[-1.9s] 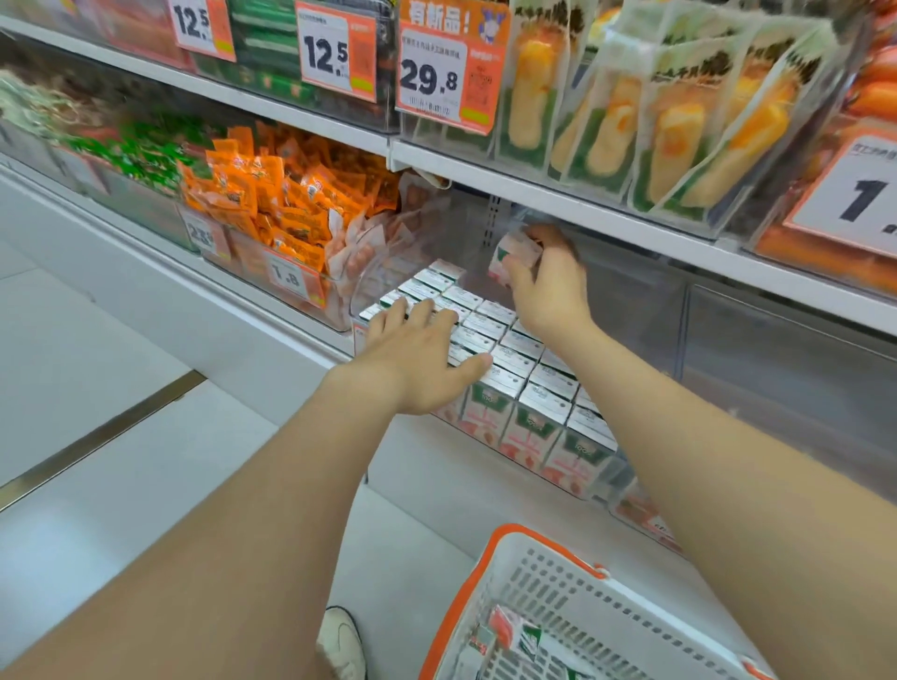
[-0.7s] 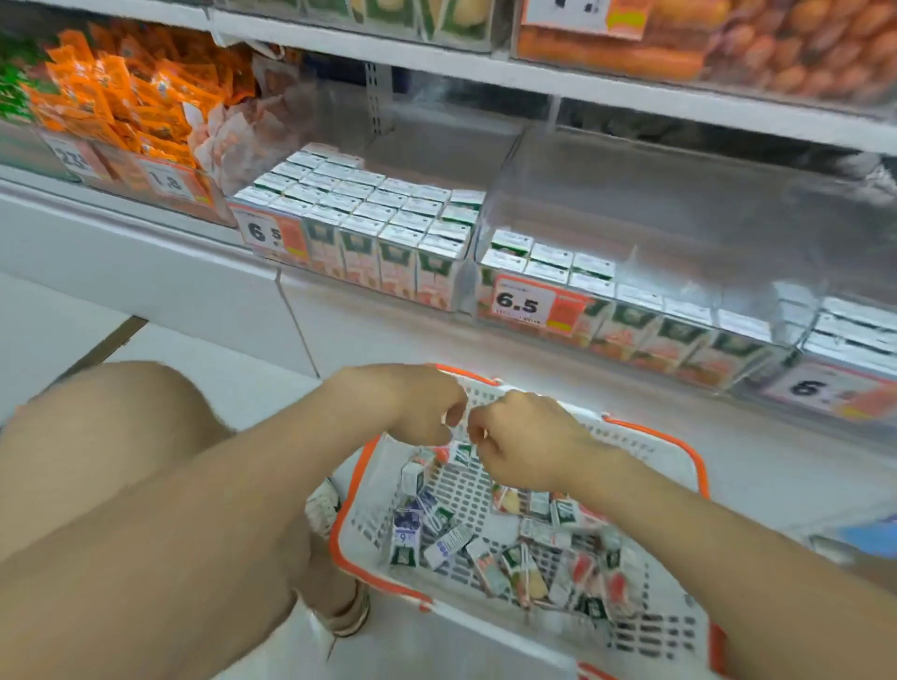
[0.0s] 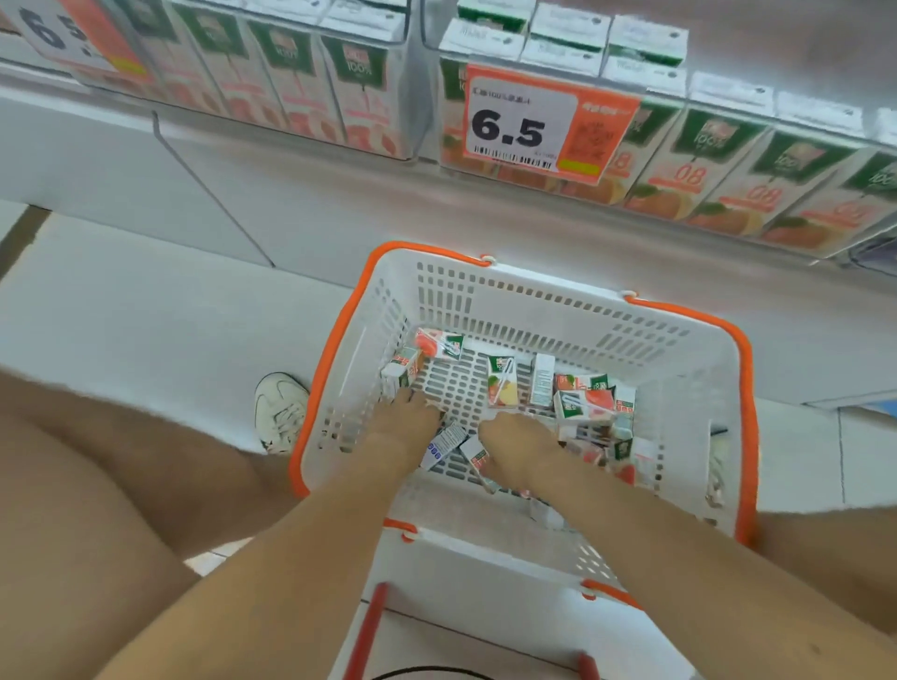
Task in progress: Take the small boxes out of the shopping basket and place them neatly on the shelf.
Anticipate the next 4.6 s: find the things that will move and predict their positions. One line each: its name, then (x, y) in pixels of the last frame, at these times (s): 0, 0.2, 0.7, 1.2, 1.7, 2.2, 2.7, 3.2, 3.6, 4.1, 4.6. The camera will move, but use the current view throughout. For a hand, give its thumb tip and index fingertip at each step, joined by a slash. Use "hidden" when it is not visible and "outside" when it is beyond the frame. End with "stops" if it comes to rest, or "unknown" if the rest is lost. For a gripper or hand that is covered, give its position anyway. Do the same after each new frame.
purple grape juice carton: (443, 444) (443, 444) (453, 438) (489, 377) (664, 73) outside outside outside outside outside hidden
orange juice carton: (479, 460) (472, 457) (494, 456) (551, 366) outside outside (748, 29) (735, 47) (725, 61) stops
left hand: (401, 446)/(420, 418) (424, 454)/(419, 424) (455, 451)/(440, 430) (510, 368)/(500, 357) outside outside outside outside outside outside outside
right hand: (489, 459)/(498, 449) (479, 475)/(489, 457) (504, 465)/(530, 453) (557, 392)/(531, 321) outside outside (717, 34)/outside outside outside outside outside

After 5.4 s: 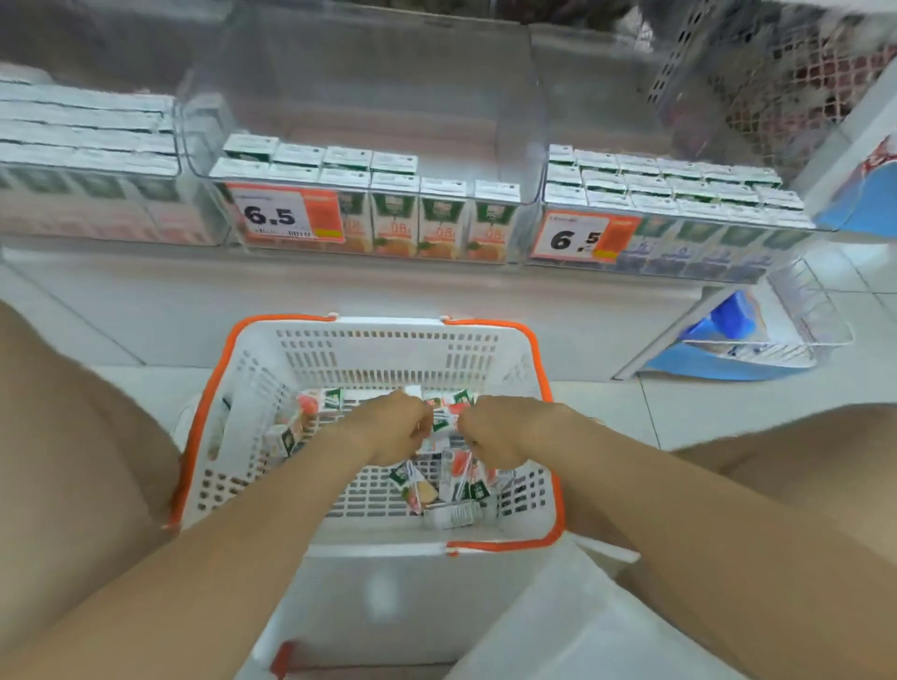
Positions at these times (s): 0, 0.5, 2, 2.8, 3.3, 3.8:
pink peach juice carton: (455, 474) (458, 477) (310, 262) (249, 163) outside outside
pink peach juice carton: (490, 466) (488, 471) (387, 255) (340, 135) (52, 44) (57, 53)
left hand: (413, 430)/(421, 436) (439, 467)/(455, 443) (340, 311)/(314, 254) (241, 111)/(247, 125) outside outside
right hand: (489, 439)/(492, 448) (500, 466)/(490, 444) (361, 288)/(378, 217) (332, 109)/(334, 120) (34, 22)/outside (72, 70)/(54, 32)

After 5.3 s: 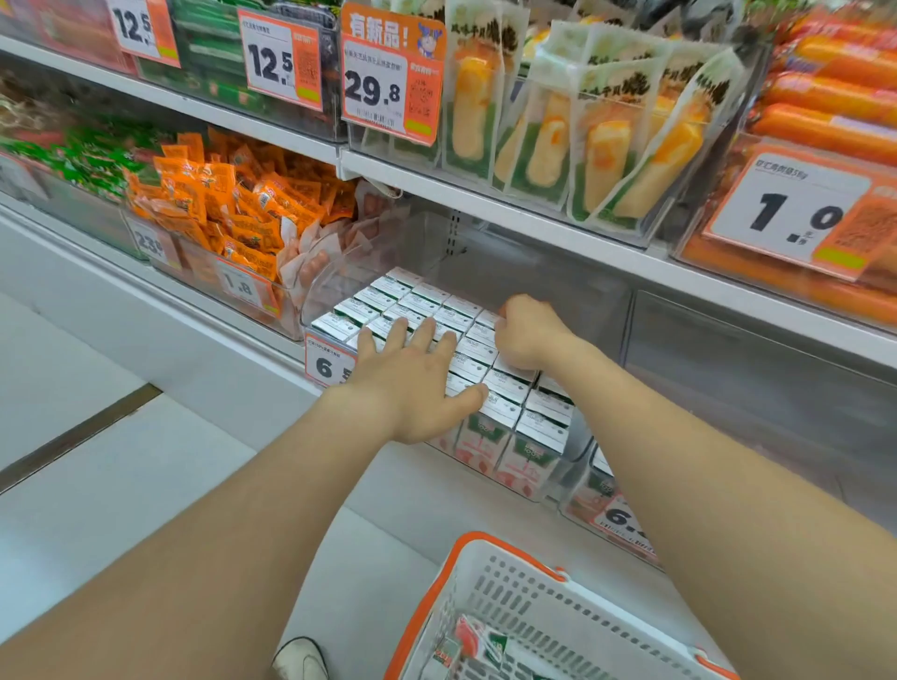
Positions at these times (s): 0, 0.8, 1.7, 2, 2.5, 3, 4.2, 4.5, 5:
purple grape juice carton: outside outside hidden hidden outside outside (820, 513) (829, 523) outside
orange juice carton: outside outside outside outside outside outside outside (858, 541) hidden
left hand: (482, 383)/(452, 330) outside/(513, 673) outside outside outside outside/(668, 675) (821, 502)/(825, 467) (818, 498)/(830, 472) outside
right hand: (504, 324)/(510, 327) outside outside outside outside outside/(687, 665) outside (832, 539)/(852, 536) outside

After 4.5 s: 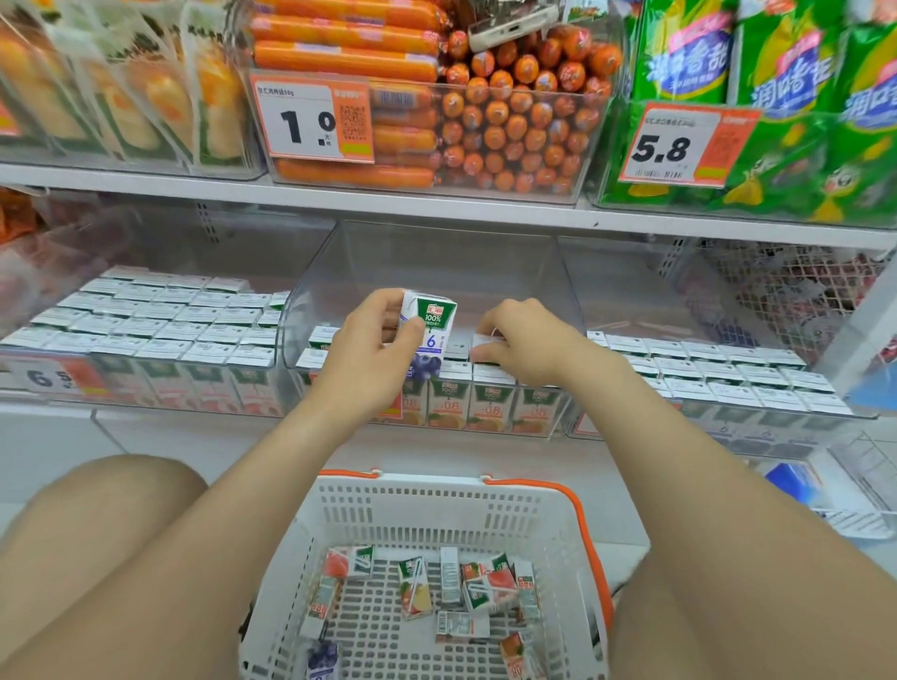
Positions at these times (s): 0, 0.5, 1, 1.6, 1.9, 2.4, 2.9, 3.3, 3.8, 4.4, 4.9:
purple grape juice carton: (426, 335) (503, 336) (625, 298) (588, 339) (593, 326) stops
pink peach juice carton: outside outside outside outside outside outside outside outside (446, 679) (417, 506) (440, 378)
orange juice carton: (520, 655) (520, 655) (520, 655) (520, 655) (520, 655) (520, 655) (520, 655) outside (508, 668) (472, 493) (531, 313)
left hand: (412, 321)/(420, 302) (481, 313)/(491, 295) (582, 392)/(574, 346) (581, 410)/(580, 332) (532, 414)/(549, 382) (457, 613)/(458, 603) outside outside (445, 670)/(437, 648) (433, 461)/(436, 487) (443, 360)/(432, 339)
right hand: (471, 350)/(495, 344) (501, 309)/(494, 301) (635, 311)/(634, 281) (586, 324)/(577, 337) (625, 314)/(602, 304) (542, 629)/(544, 645) (555, 652)/(523, 641) outside/(537, 666) (528, 657)/(521, 639) (449, 488)/(450, 469) (537, 310)/(533, 274)

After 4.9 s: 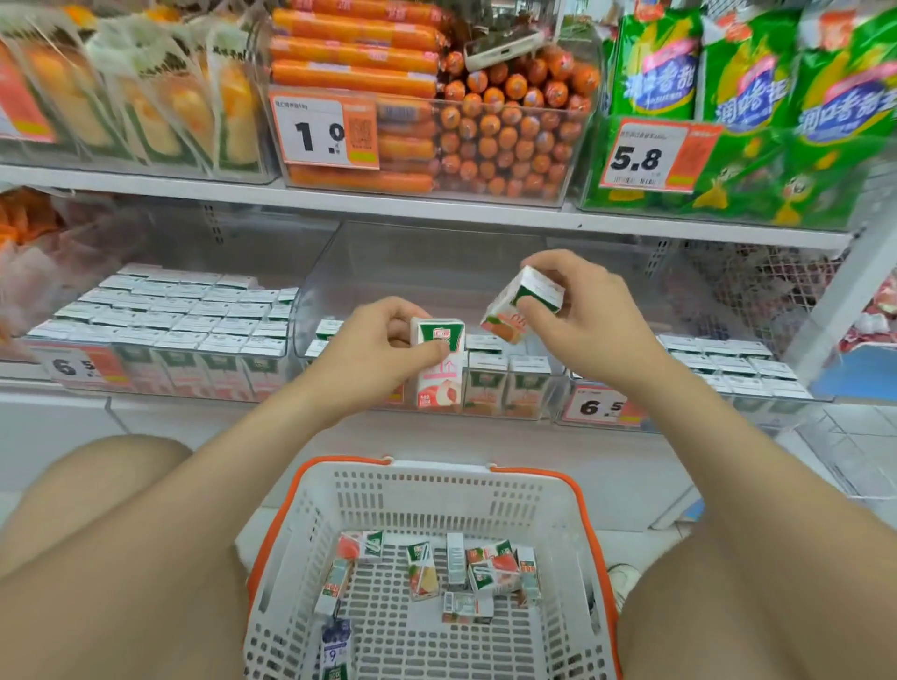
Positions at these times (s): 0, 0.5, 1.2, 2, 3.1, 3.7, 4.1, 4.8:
pink peach juice carton: (439, 363) (453, 354) (278, 273) (261, 282) stops
orange juice carton: (521, 304) (520, 349) stops
purple grape juice carton: (335, 649) (335, 649) (335, 649) (335, 649) (335, 649) (335, 649) (338, 664) (361, 516)
orange juice carton: (422, 569) (422, 569) (422, 569) (422, 569) (422, 569) (415, 583) (416, 637) (415, 494)
left hand: (442, 347)/(432, 328) (457, 330)/(450, 312) (221, 239)/(247, 263) (269, 359)/(235, 303) (318, 613)/(322, 624) (326, 645)/(343, 628) (345, 654)/(349, 632) (388, 507)/(390, 478)
right hand: (526, 301)/(523, 269) (549, 343)/(531, 345) (270, 292)/(290, 241) (277, 278)/(274, 282) (418, 571)/(413, 578) (435, 585)/(406, 532) (414, 634)/(407, 596) (398, 506)/(404, 472)

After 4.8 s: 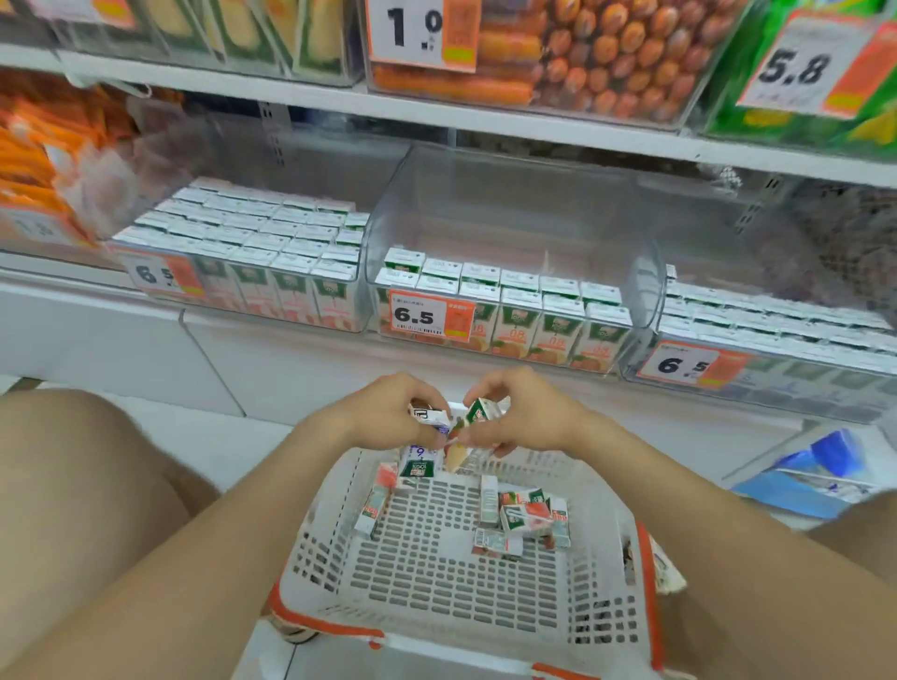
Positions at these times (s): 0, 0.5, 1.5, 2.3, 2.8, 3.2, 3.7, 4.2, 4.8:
purple grape juice carton: (423, 443) (448, 296) (352, 235) (548, 219) (762, 237) (694, 260) (694, 274) stops
orange juice carton: (472, 430) (507, 288) (406, 238) stops
left hand: (447, 439)/(449, 412) (461, 273)/(449, 268) (370, 198)/(365, 201) (517, 210)/(505, 220) (678, 277)/(669, 249) (683, 298)/(667, 239) (686, 303)/(670, 241) (553, 429)/(553, 435) (477, 528)/(489, 519)
right hand: (461, 439)/(467, 407) (505, 256)/(527, 277) (407, 240)/(414, 238) (568, 206)/(545, 217) (762, 236)/(779, 209) (691, 268)/(687, 236) (712, 274)/(688, 257) (618, 430)/(642, 443) (563, 497)/(560, 499)

